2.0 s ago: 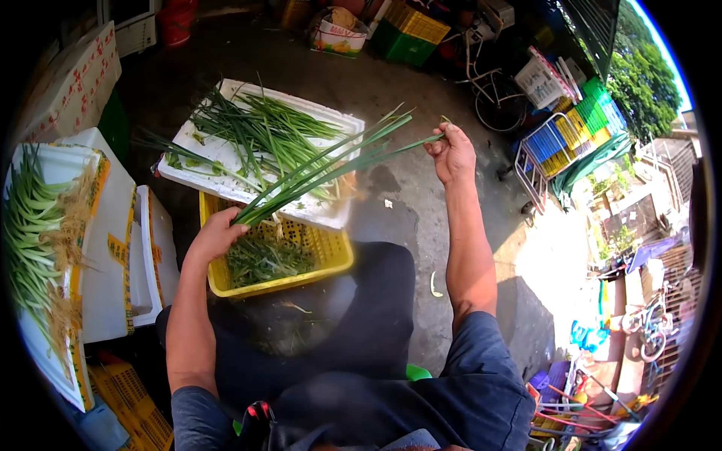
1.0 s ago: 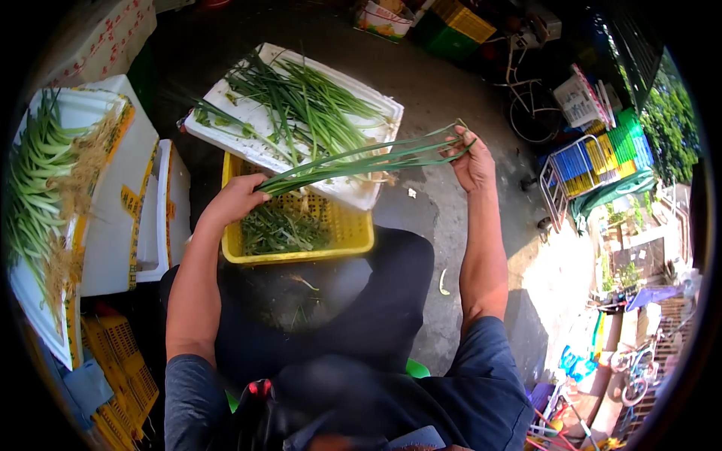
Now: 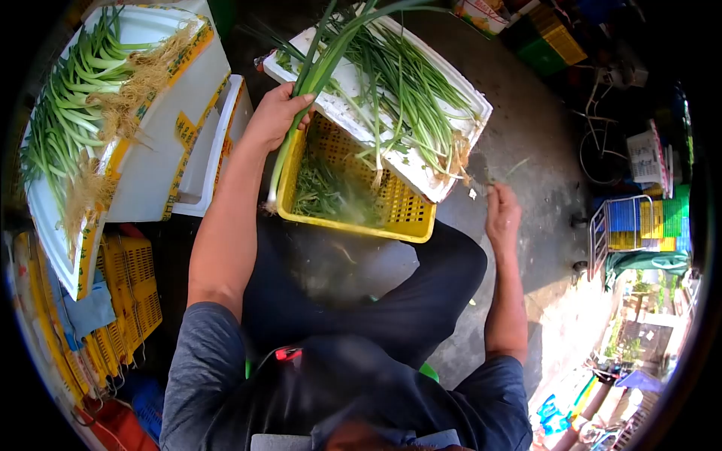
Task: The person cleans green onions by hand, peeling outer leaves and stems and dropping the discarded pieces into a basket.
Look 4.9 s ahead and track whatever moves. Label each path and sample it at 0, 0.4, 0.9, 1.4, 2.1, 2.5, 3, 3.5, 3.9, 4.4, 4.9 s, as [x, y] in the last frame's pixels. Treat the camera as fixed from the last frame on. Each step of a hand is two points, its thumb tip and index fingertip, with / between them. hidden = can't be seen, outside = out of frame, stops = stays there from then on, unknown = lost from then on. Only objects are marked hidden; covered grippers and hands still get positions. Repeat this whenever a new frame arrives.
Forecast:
thick green onion: [309, 86] [287, 81] [294, 85] [323, 110] [303, 95] [296, 89] [285, 80] [292, 84] [313, 68] [316, 73] [326, 82]
left hand: [312, 94]/[313, 96] [294, 76]/[296, 81] [312, 83]/[310, 86] [338, 106]/[340, 103] [310, 81]/[309, 79] [306, 77]/[304, 74] [298, 73]/[297, 69] [304, 77]/[301, 77] [317, 84]/[314, 82] [329, 98]/[329, 95] [338, 102]/[340, 104]
right hand: [492, 190]/[490, 185] [395, 169]/[400, 176] [388, 121]/[392, 127] [346, 169]/[340, 172] [392, 180]/[393, 182] [359, 206]/[359, 202] [380, 217]/[382, 218] [365, 184]/[362, 182] [346, 134]/[351, 129] [371, 120]/[376, 121] [400, 132]/[406, 138]

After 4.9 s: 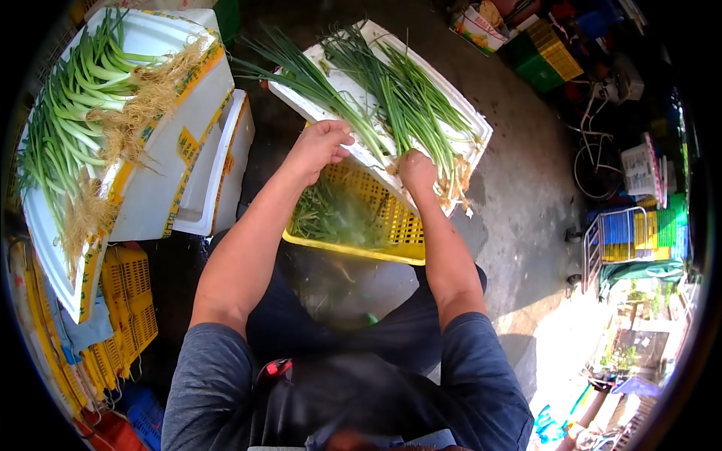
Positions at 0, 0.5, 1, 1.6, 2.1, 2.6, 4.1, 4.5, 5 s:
thin pale green onion: hidden [437, 143] [435, 158] [376, 183] [362, 192] [338, 167] [315, 133] [341, 172] [340, 173]
long leafy green onion: hidden hidden hidden hidden hidden hidden [433, 127] [361, 138] [355, 149]
left hand: [347, 128]/[348, 130] [347, 130]/[348, 131] [370, 150]/[371, 155] [382, 175]/[383, 181] [381, 173]/[380, 183] [355, 152]/[353, 161] [328, 119]/[330, 124] [353, 154]/[356, 153] [353, 146]/[352, 147]
right hand: [404, 157]/[409, 162] [403, 173]/[416, 163] [428, 203]/[423, 199] [408, 183]/[403, 178] [407, 171]/[406, 174] [424, 191]/[425, 193] [450, 180]/[444, 182] [370, 227]/[373, 221] [379, 216]/[380, 215]

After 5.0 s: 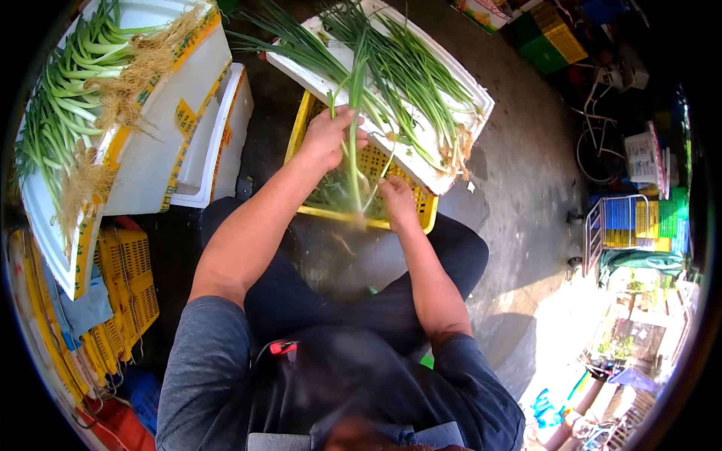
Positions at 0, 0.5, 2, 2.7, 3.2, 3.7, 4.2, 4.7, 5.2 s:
thin pale green onion: [340, 138] [354, 160] [353, 216] [370, 228] [370, 227] [349, 210] [313, 216] [325, 218] [339, 227]
long leafy green onion: [354, 113] [372, 129] [396, 195] [406, 213] [405, 207] [395, 190] [357, 181] [384, 209] [379, 226]
left hand: [352, 110]/[352, 112] [369, 137]/[369, 141] [367, 222]/[363, 223] [378, 233]/[369, 230] [375, 233]/[366, 229] [365, 213]/[361, 215] [333, 200]/[333, 202] [353, 214]/[349, 216] [363, 230]/[354, 238]
right hand: [379, 183]/[380, 182] [378, 182]/[372, 182] [466, 179]/[468, 171] [437, 186]/[434, 196] [455, 185]/[447, 189] [524, 199]/[515, 196] [407, 206]/[412, 210] [480, 162]/[484, 146] [432, 173]/[428, 166]

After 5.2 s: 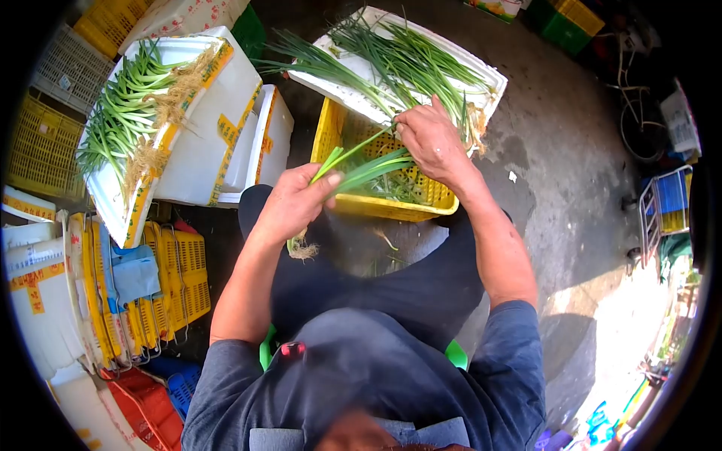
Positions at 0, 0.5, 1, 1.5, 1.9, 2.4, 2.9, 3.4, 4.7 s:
thin pale green onion: [319, 176] [257, 174] [239, 181] [243, 178] [237, 188] [242, 194] [271, 188] [295, 197] [310, 185]
long leafy green onion: [359, 177] [297, 159] [267, 163] [270, 162] [271, 159] [282, 167] [290, 195] [352, 119] [345, 77]
left hand: [338, 176]/[336, 188] [271, 164]/[277, 171] [249, 168]/[257, 177] [252, 166]/[263, 173] [245, 177]/[255, 185] [252, 185]/[261, 193] [279, 169]/[288, 164] [293, 169]/[297, 164] [301, 165]/[308, 165]
right hand: [404, 128]/[402, 124] [441, 132]/[435, 127] [372, 177]/[375, 170] [323, 196]/[317, 184] [322, 194]/[321, 193] [358, 169]/[360, 170] [316, 223]/[317, 214] [374, 197]/[374, 191] [381, 136]/[384, 134]

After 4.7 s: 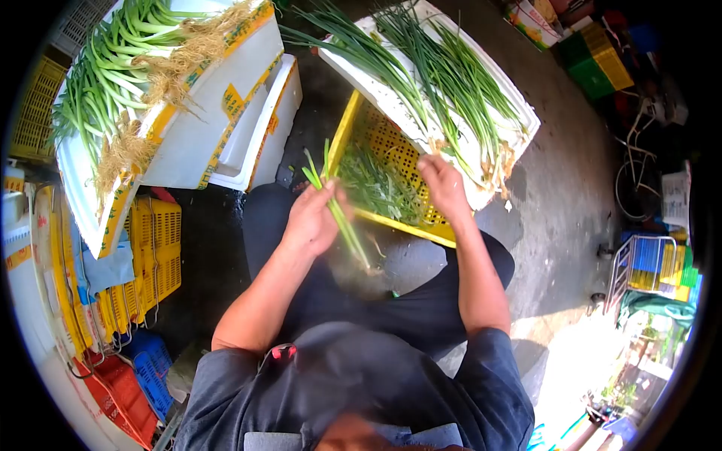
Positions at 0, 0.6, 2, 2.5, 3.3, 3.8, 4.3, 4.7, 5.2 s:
thin pale green onion: [336, 209] [386, 189] [93, 90] [90, 95] hidden hidden hidden hidden hidden
left hand: [329, 182]/[337, 182] [360, 162]/[380, 158] [368, 178]/[371, 185] [367, 179]/[372, 184] [364, 177]/[369, 181] [359, 174]/[363, 178] [327, 159]/[324, 149] [412, 169]/[414, 167] [401, 148]/[399, 148]
right hand: [422, 166]/[422, 161] [401, 227]/[396, 232] [84, 80]/[100, 74] [75, 51]/[89, 49] [109, 89]/[118, 82] [105, 75]/[112, 73] [382, 177]/[376, 174] [474, 164]/[473, 165] [469, 168]/[473, 169]

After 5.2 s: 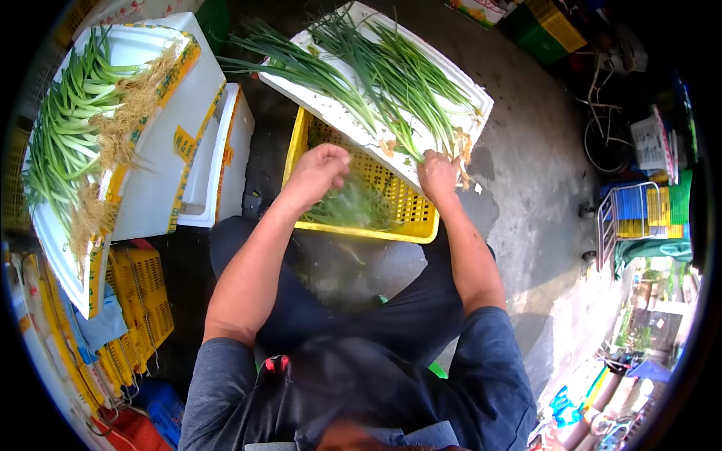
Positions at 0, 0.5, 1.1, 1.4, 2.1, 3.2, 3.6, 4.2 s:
long leafy green onion: hidden [434, 109] [429, 98] [438, 88] [342, 111] [336, 83] [350, 97] [350, 97]
slender green onion with roots: hidden hidden hidden hidden [455, 106] [484, 113] [420, 120] [321, 130]
left hand: [348, 158]/[347, 158] [353, 162]/[354, 161] [353, 158]/[353, 158] [362, 157]/[363, 158] [355, 120]/[360, 122] [331, 79]/[324, 84] [429, 154]/[422, 158] [332, 131]/[334, 138]
right hand: [425, 162]/[430, 163] [437, 154]/[441, 149] [445, 146]/[442, 146] [450, 145]/[448, 142] [420, 177]/[424, 169] [476, 164]/[472, 159] [413, 187]/[412, 178] [396, 218]/[392, 218]

